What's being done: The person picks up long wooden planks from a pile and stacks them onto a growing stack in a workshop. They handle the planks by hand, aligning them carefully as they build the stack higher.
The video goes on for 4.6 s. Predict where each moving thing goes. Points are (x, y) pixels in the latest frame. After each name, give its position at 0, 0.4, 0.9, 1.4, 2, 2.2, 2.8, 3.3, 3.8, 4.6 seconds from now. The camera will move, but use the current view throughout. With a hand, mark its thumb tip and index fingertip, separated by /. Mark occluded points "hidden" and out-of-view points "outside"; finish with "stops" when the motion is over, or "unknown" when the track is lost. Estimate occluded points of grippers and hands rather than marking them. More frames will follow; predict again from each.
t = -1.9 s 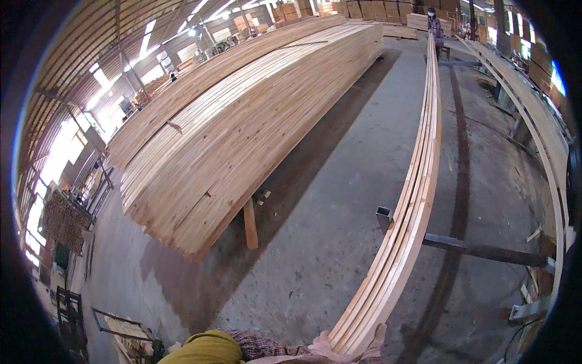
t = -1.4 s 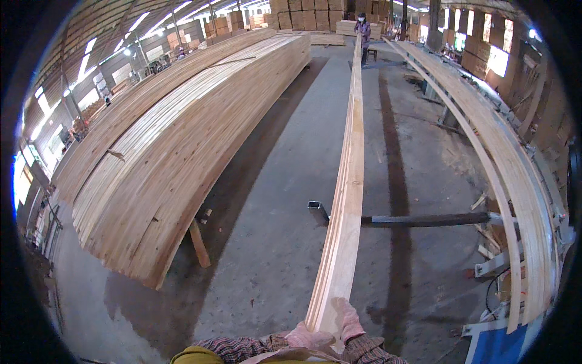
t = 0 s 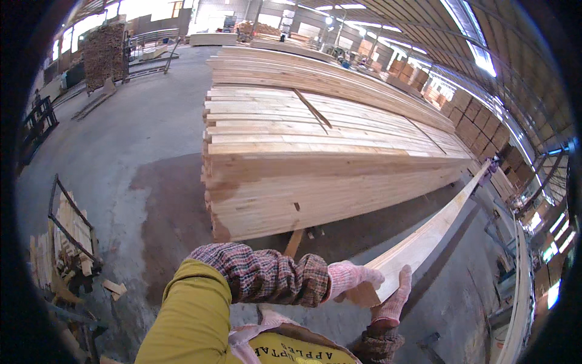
bundle of long wooden planks: (427, 235) (375, 143) (308, 96) (267, 88) (266, 75) (261, 64) (243, 23) (233, 31) stops
left hand: (380, 277)/(365, 285) (340, 146)/(333, 164) (275, 97)/(273, 109) (229, 101)/(232, 110) (238, 90)/(242, 97) (238, 75)/(239, 82) (235, 15)/(235, 30) (221, 27)/(221, 37) (219, 30)/(221, 40) (219, 46)/(228, 35)
right hand: (410, 268)/(392, 258) (375, 167)/(361, 160) (300, 102)/(297, 106) (246, 104)/(246, 107) (248, 86)/(250, 93) (246, 73)/(250, 80) (234, 22)/(238, 26) (217, 29)/(223, 34) (218, 34)/(225, 42) (219, 34)/(223, 38)

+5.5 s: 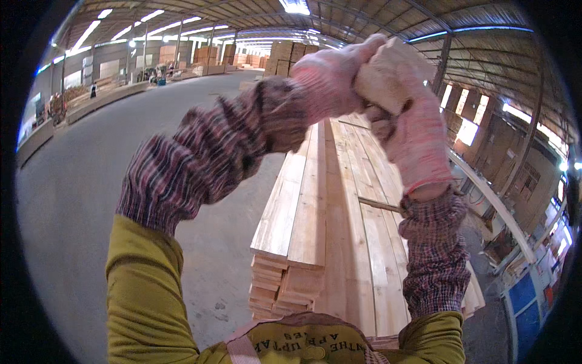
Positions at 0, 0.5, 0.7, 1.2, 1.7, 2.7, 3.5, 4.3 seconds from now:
bundle of long wooden planks: (387, 82) (304, 144) (313, 158) (290, 169) (287, 173) (287, 179) (293, 178) (303, 180)
left hand: (377, 110)/(391, 49) (263, 202)/(251, 167) (271, 214)/(267, 175) (257, 218)/(261, 174) (214, 188)/(224, 178) (276, 185)/(285, 181) (261, 189)/(271, 171) (281, 175)/(285, 165)
right hand: (417, 72)/(389, 80) (261, 194)/(272, 198) (283, 209)/(279, 212) (367, 214)/(360, 212) (346, 218)/(347, 212) (347, 189)/(333, 182) (335, 181)/(320, 175) (343, 259)/(354, 227)

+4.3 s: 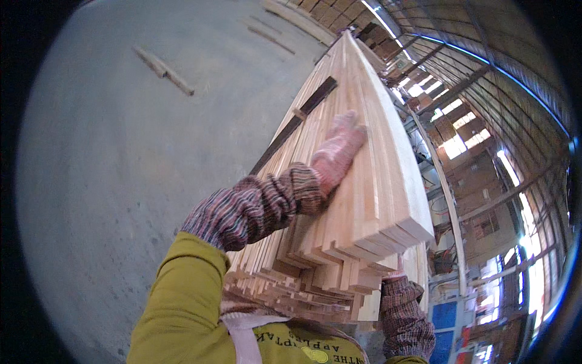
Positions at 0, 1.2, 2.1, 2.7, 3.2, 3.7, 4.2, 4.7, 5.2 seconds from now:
bundle of long wooden planks: (384, 150) (464, 246) hidden hidden hidden hidden hidden hidden hidden
bundle of long wooden planks: hidden hidden (465, 261) (465, 261) (465, 261) (465, 261) (465, 261) (465, 261) (457, 278)
left hand: (365, 133)/(354, 115) (302, 355)/(304, 351) (384, 355)/(382, 353) (404, 351)/(401, 350) (421, 331)/(419, 330) (426, 320)/(424, 318) (431, 313)/(428, 311) (447, 301)/(446, 297) (461, 303)/(457, 299)
right hand: (377, 244)/(398, 216) (384, 360)/(379, 353) outside outside (392, 361)/(387, 363) (413, 349)/(408, 351) (450, 319)/(447, 320) (462, 312)/(460, 314) (463, 300)/(466, 298)

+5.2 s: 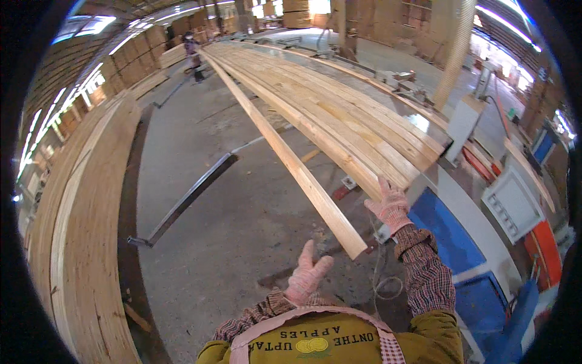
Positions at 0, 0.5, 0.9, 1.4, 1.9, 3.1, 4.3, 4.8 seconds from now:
bundle of long wooden planks: (309, 146) (280, 153) (283, 159) (285, 153) (279, 153) (284, 167) (303, 170) (293, 159)
left hand: (327, 258)/(306, 244) (354, 223)/(332, 222) (349, 222)/(333, 220) (358, 219)/(336, 216) (352, 220)/(334, 216) (349, 220)/(333, 219) (368, 250)/(328, 220) (357, 235)/(316, 207)
right hand: (368, 202)/(381, 175) (363, 207)/(368, 181) (362, 208)/(360, 191) (382, 183)/(383, 164) (362, 194)/(361, 181) (388, 172)/(390, 165) (367, 189)/(356, 195) (363, 194)/(351, 197)

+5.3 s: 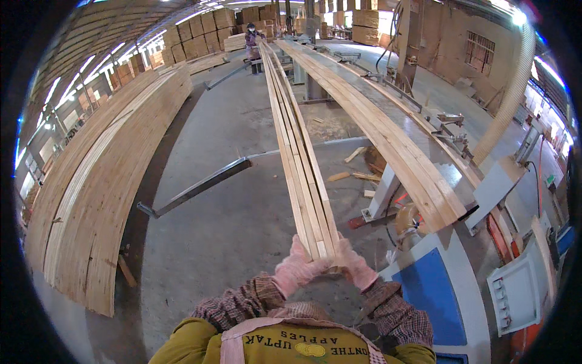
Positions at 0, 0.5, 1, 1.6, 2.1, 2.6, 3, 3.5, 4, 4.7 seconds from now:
bundle of long wooden planks: (298, 159) (281, 156) (213, 169) (171, 183) (130, 192) (82, 221) (77, 225) (58, 227) (42, 236) (37, 242)
left hand: (330, 261)/(306, 237) (311, 263)/(282, 244) (226, 268)/(216, 260) (175, 281)/(185, 277) (133, 275)/(142, 273) (87, 268)/(96, 268) (82, 262)/(90, 263) (59, 257)/(65, 257) (43, 256)/(48, 257) (37, 257)/(40, 257)
right hand: (342, 234)/(325, 231) (323, 235)/(299, 233) (238, 246)/(231, 248) (178, 261)/(179, 263) (132, 249)/(136, 261) (85, 247)/(95, 254) (83, 244)/(90, 252) (62, 244)/(67, 248) (47, 249)/(50, 250) (38, 252)/(41, 253)

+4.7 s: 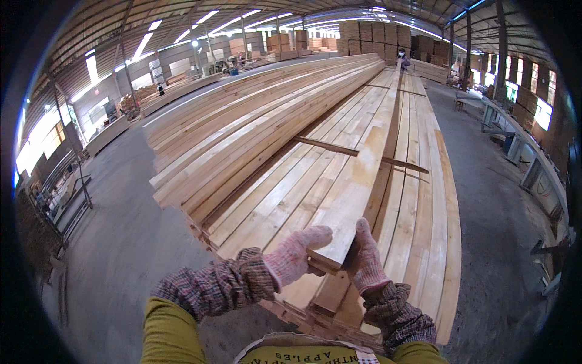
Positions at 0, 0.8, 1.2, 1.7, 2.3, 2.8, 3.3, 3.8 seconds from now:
bundle of long wooden planks: (227, 88) (227, 88) (227, 88) (227, 88) (185, 110) (187, 102) (198, 105) (198, 105)
bundle of long wooden planks: (362, 177) (189, 80) (200, 103) (203, 110) (195, 114) (189, 107) (191, 112) (191, 112)
left hand: (323, 230)/(328, 231) (153, 81)/(171, 91) (154, 119)/(167, 131) (127, 106)/(131, 110) (147, 127)/(164, 125) (146, 131)/(155, 125) (152, 126)/(162, 126) (157, 168)/(165, 160)
right hand: (362, 219)/(338, 219) (179, 87)/(175, 99) (176, 128)/(181, 133) (188, 128)/(198, 125) (188, 121)/(202, 110) (172, 121)/(190, 109) (143, 221)/(150, 201) (140, 247)/(143, 239)

